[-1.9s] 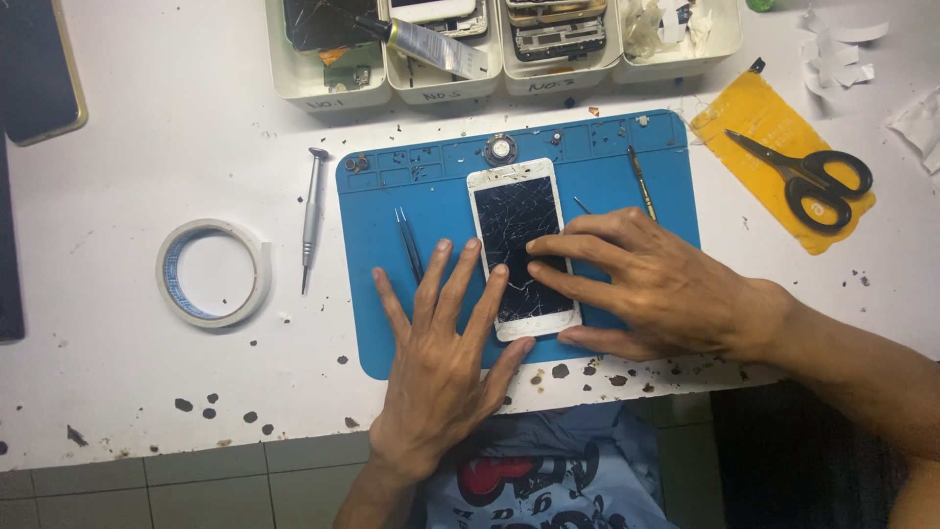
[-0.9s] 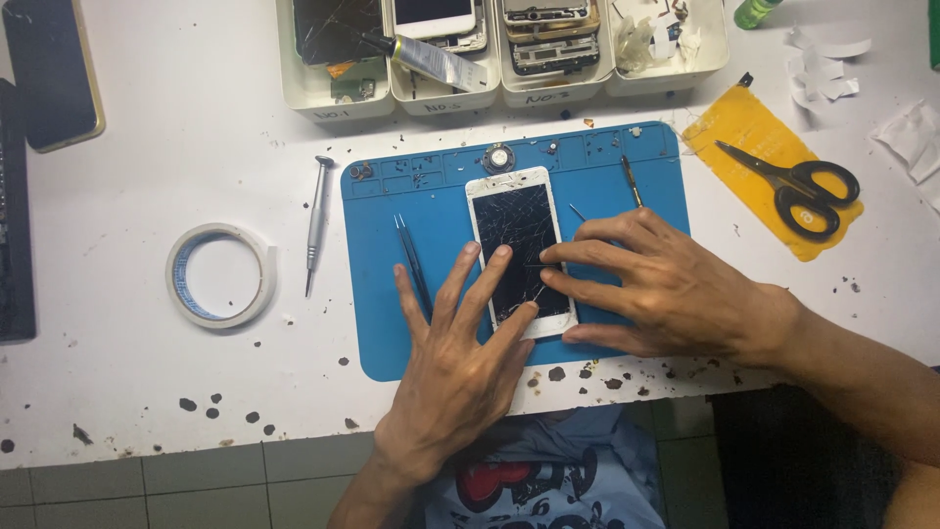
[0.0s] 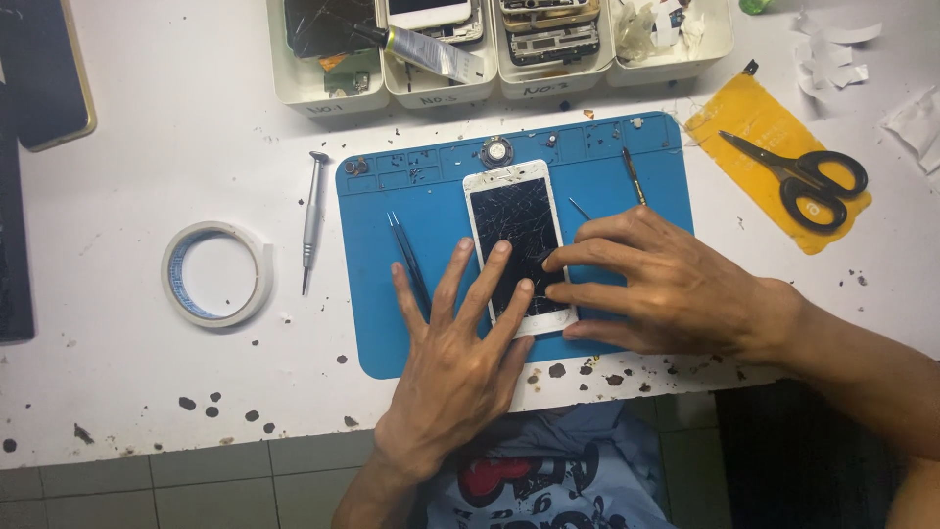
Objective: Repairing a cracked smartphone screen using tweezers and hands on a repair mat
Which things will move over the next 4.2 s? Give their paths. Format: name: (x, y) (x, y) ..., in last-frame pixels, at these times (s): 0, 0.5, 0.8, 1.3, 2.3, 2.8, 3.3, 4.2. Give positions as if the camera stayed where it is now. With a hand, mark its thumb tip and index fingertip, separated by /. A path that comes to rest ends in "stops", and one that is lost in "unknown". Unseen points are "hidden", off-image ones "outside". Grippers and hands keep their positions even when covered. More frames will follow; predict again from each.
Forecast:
left hand: (532, 336)/(533, 286) (533, 337)/(530, 284) (532, 336)/(527, 289) (533, 338)/(522, 287) (530, 339)/(509, 298) (530, 338)/(503, 300) (528, 338)/(505, 294) (524, 340)/(537, 312)
right hand: (564, 334)/(550, 291) (567, 333)/(546, 290) (566, 331)/(546, 300) (571, 334)/(546, 305) (570, 335)/(564, 304) (569, 336)/(576, 305) (572, 336)/(573, 313) (570, 332)/(554, 297)

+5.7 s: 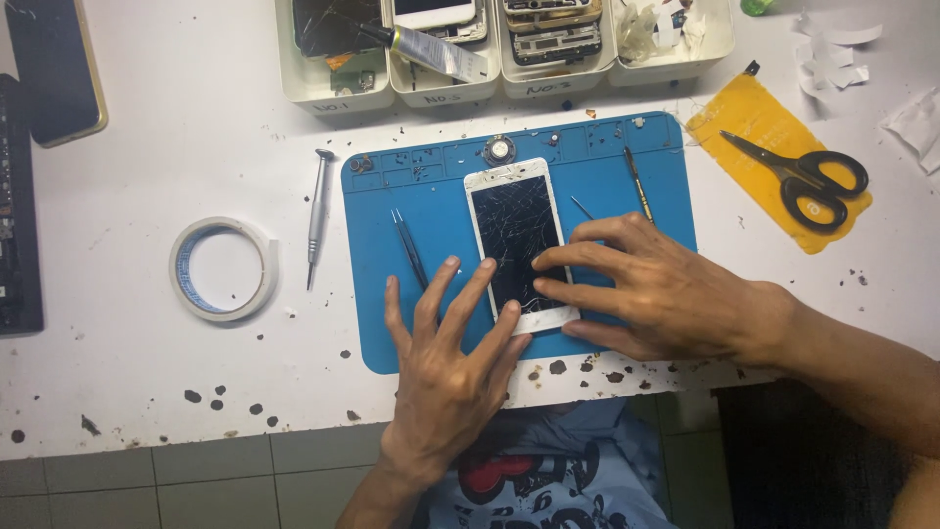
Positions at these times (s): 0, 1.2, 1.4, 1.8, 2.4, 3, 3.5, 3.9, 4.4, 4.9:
left hand: (528, 335)/(516, 312) (514, 339)/(512, 319) (509, 342)/(512, 337) (524, 340)/(514, 300) (533, 336)/(533, 286) (531, 335)/(526, 296) (523, 339)/(529, 327) (510, 343)/(509, 317) (507, 345)/(512, 333) (510, 344)/(508, 341)
right hand: (567, 330)/(540, 291) (565, 330)/(560, 298) (566, 333)/(571, 320) (556, 335)/(549, 307) (560, 336)/(545, 316) (560, 337)/(545, 317) (559, 334)/(541, 312) (560, 332)/(541, 322) (567, 338)/(561, 322) (558, 340)/(556, 327)

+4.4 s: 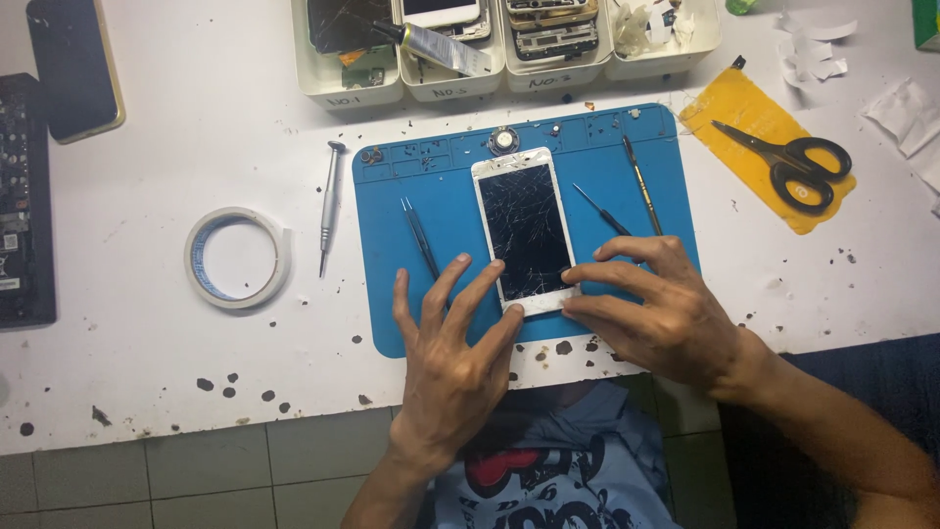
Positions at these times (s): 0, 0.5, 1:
left hand: (516, 323)/(520, 310) (519, 322)/(516, 319) (506, 325)/(505, 292)
right hand: (573, 317)/(567, 300) (565, 318)/(562, 305) (540, 331)/(548, 322)

